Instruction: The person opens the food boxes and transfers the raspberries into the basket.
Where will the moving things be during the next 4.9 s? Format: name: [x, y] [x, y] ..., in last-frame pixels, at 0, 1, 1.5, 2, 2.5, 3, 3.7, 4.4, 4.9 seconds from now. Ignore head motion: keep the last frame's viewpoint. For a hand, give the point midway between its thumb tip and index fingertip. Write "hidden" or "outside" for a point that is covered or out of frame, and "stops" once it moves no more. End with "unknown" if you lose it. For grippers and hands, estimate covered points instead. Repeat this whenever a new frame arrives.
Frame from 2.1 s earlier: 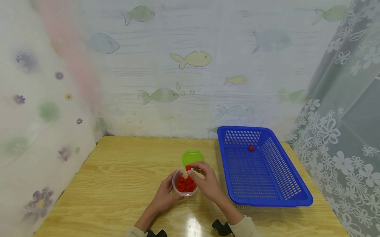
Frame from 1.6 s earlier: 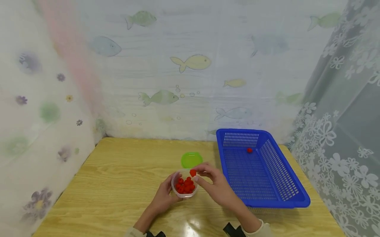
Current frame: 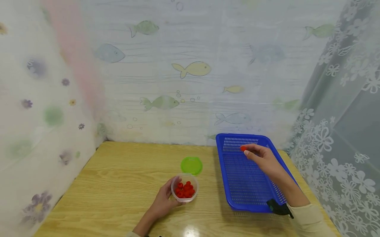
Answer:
red raspberry: [243, 148] [249, 140] [248, 139] [248, 142] [245, 143] [244, 146] [223, 154] stops
right hand: [242, 149] [247, 140] [246, 139] [245, 142] [243, 143] [243, 144] [242, 132] [217, 135] [187, 174]

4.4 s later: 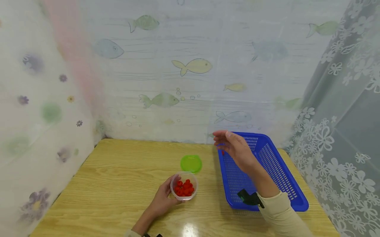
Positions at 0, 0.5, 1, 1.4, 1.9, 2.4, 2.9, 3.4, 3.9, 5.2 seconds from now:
right hand: [217, 134] [186, 173] [185, 188] [184, 187] [183, 190] [184, 191] [183, 190] [183, 192] [183, 182] [185, 178]

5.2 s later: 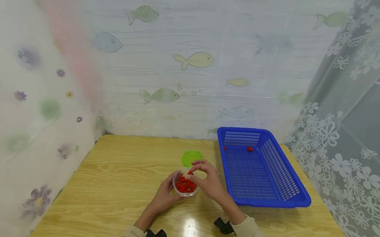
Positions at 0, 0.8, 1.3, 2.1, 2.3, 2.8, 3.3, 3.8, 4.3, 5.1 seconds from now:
red raspberry: [191, 173] [216, 160] [232, 150] [249, 139] [251, 137] [255, 141] [264, 181] stops
right hand: [187, 174] [213, 161] [229, 152] [247, 140] [248, 138] [252, 135] [246, 139] [207, 164] [187, 178] [181, 188]

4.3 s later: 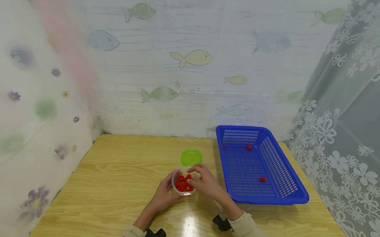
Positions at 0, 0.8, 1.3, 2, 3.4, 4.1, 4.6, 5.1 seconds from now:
red raspberry: hidden hidden hidden hidden [185, 172] [187, 167] [191, 165] [207, 159]
right hand: [186, 177] [180, 187] [181, 187] [180, 182] [184, 172] [186, 168] [190, 166] [205, 160]

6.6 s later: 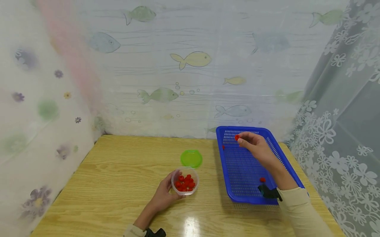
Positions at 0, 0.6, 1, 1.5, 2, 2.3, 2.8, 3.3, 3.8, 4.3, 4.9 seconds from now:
red raspberry: [237, 138] [245, 135] [245, 134] [244, 137] [233, 153] stops
right hand: [236, 140] [243, 137] [243, 137] [243, 138] [244, 136] [237, 139] [208, 159] [187, 174] [180, 176] [178, 179] [179, 179]

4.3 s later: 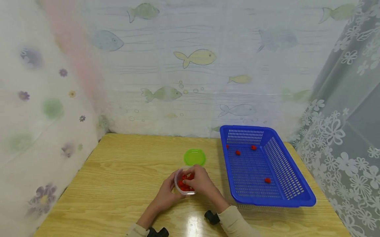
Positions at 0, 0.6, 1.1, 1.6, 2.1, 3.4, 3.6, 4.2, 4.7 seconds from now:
right hand: [181, 179] [182, 179] [183, 179] [184, 181] [183, 180] [184, 174] [184, 173] [187, 170] [188, 172]

